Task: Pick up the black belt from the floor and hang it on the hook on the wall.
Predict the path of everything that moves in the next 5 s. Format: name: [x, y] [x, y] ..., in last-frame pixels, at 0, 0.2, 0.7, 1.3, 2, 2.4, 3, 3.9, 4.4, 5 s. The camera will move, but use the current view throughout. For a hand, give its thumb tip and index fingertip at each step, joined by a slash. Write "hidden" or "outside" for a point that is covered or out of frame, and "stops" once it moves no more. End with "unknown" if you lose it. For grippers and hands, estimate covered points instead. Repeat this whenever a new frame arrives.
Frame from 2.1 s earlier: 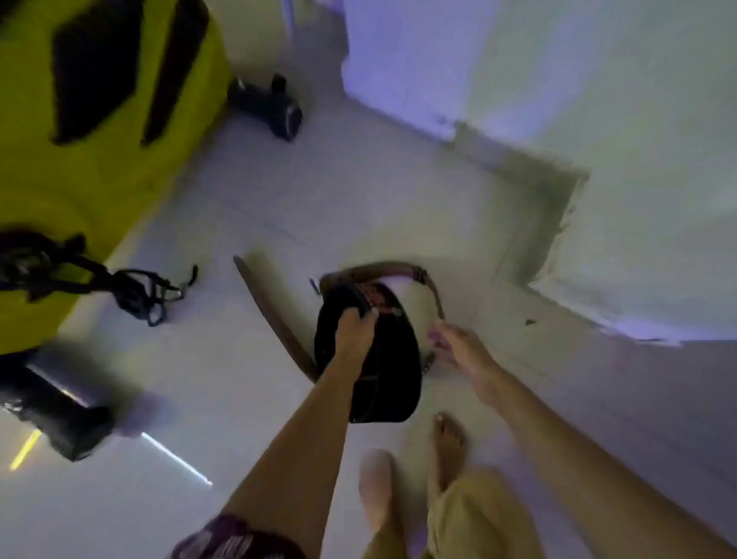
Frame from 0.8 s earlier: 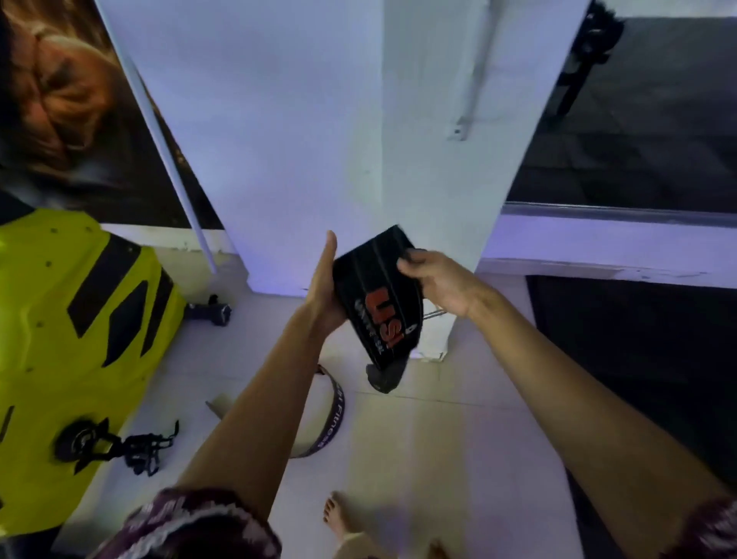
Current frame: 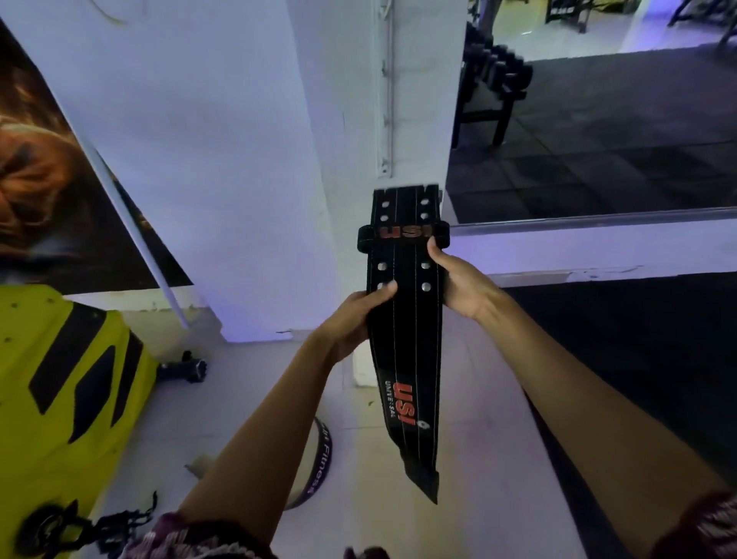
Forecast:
black USI weightlifting belt: [407, 334] [404, 312] [396, 188] [401, 234] [404, 193] [409, 197] [424, 216] [413, 180] [401, 250] [388, 292]
left hand: [398, 289]/[410, 295] [389, 245]/[393, 241] [381, 193]/[385, 182] [397, 143]/[395, 137] [403, 96]/[401, 88] [411, 119]/[412, 108] [391, 353]/[388, 350] [404, 60]/[405, 60] [407, 125]/[408, 117] [351, 68]/[390, 104]
right hand: [426, 239]/[403, 256] [409, 206]/[397, 220] [427, 89]/[412, 107] [414, 73]/[401, 85] [415, 273]/[416, 262] [438, 49]/[428, 91] [474, 48]/[472, 84] [425, 242]/[426, 226] [450, 167]/[429, 182] [412, 74]/[396, 125]

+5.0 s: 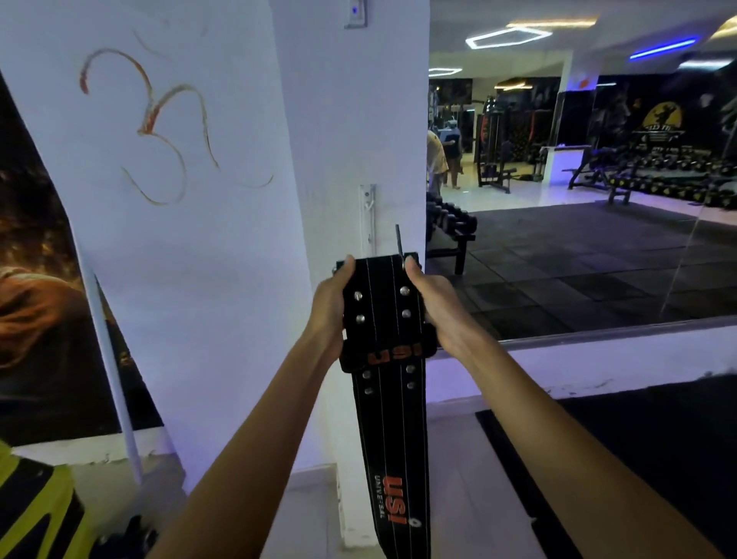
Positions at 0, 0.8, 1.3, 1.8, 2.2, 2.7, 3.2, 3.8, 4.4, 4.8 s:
black USI weightlifting belt: [391, 421] [393, 391] [394, 404] [396, 371] [406, 328] [363, 157] [362, 112] [371, 114] [361, 179] [356, 216]
left hand: [356, 253]/[383, 273] [368, 236]/[378, 254] [342, 243]/[361, 269] [341, 230]/[362, 252] [348, 193]/[367, 215] outside/[324, 15] outside outside [352, 218]/[361, 220] [346, 260]/[351, 261]
right hand: [398, 257]/[388, 287] [409, 247]/[396, 245] [410, 239]/[388, 257] [399, 259]/[396, 251] [403, 197]/[407, 205] outside outside outside [389, 214]/[385, 222] [385, 245]/[379, 254]

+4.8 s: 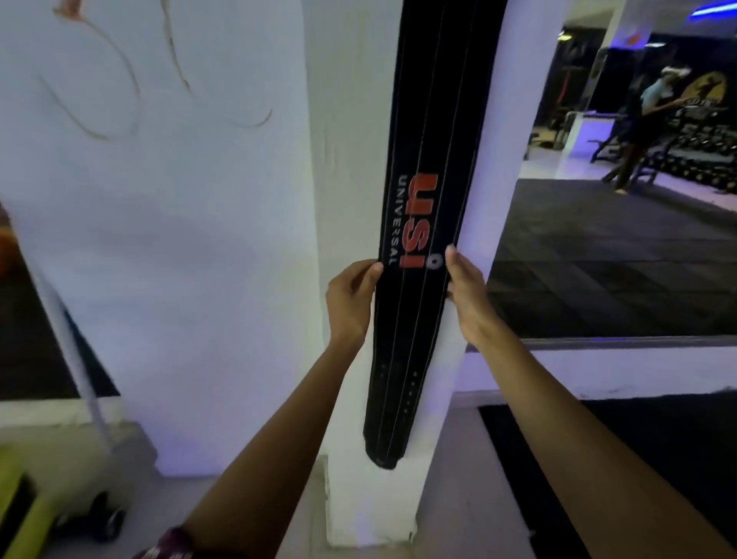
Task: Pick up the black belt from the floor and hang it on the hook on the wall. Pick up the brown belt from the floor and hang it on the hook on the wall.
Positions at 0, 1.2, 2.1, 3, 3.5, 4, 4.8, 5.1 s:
black USI weightlifting belt: [424, 207] hidden hidden outside stops
left hand: [381, 267]/[386, 266] outside outside [426, 467]/[426, 473] [566, 415]/[562, 395] [543, 396]/[531, 357] [559, 404]/[549, 401] [541, 488]/[555, 486]
right hand: [445, 247]/[428, 257] outside outside [461, 384]/[457, 392] [585, 351]/[589, 352] [562, 399]/[593, 395] [609, 337]/[594, 332] [651, 340]/[619, 323]

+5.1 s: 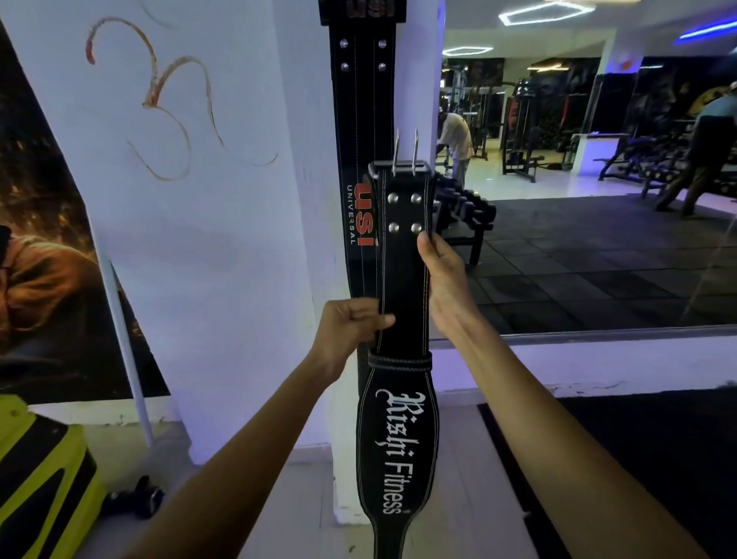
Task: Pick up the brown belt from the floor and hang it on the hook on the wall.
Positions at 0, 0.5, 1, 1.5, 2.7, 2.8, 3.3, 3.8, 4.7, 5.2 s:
brown and black Rishi Fitness belt: [400, 380] [410, 388] [414, 385] [408, 383] [394, 417] [398, 424] [389, 436] [407, 438] [345, 349] [336, 76]
left hand: [391, 321]/[395, 318] [386, 288]/[397, 296] [374, 428]/[383, 423] [372, 428]/[373, 423] [393, 345]/[399, 334] [401, 373]/[409, 362] [372, 342]/[383, 321] [396, 287]/[404, 306] [344, 188]/[345, 203] outside
right hand: [410, 234]/[401, 230] [426, 315]/[417, 312] [434, 301]/[429, 297] [421, 305]/[417, 307] [462, 291]/[408, 311] [423, 284]/[397, 302] [405, 319]/[395, 313] [412, 305]/[399, 304] [390, 191]/[370, 205] outside

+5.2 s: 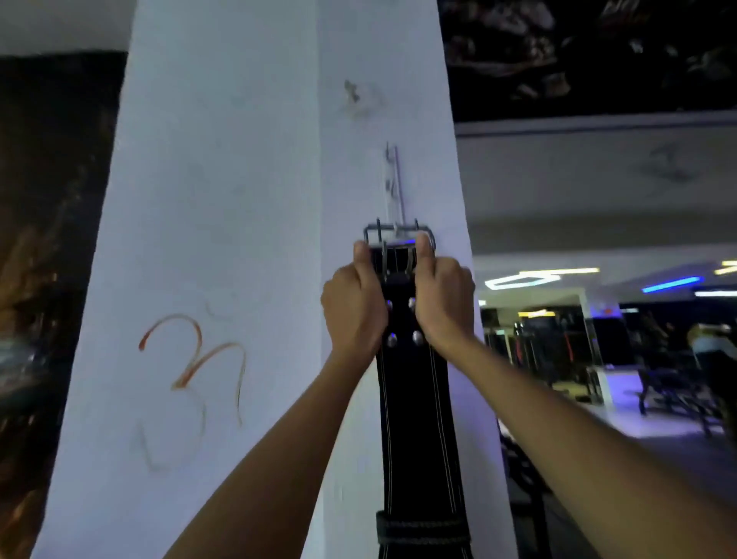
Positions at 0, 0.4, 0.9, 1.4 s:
brown and black Rishi Fitness belt: [417, 438] [402, 293] [403, 295] [411, 307]
left hand: [357, 242]/[378, 291] [368, 172]/[365, 183] [381, 183]/[374, 200] [381, 191]/[368, 195]
right hand: [422, 232]/[408, 275] [415, 164]/[419, 183] [398, 181]/[406, 199] [407, 187]/[411, 197]

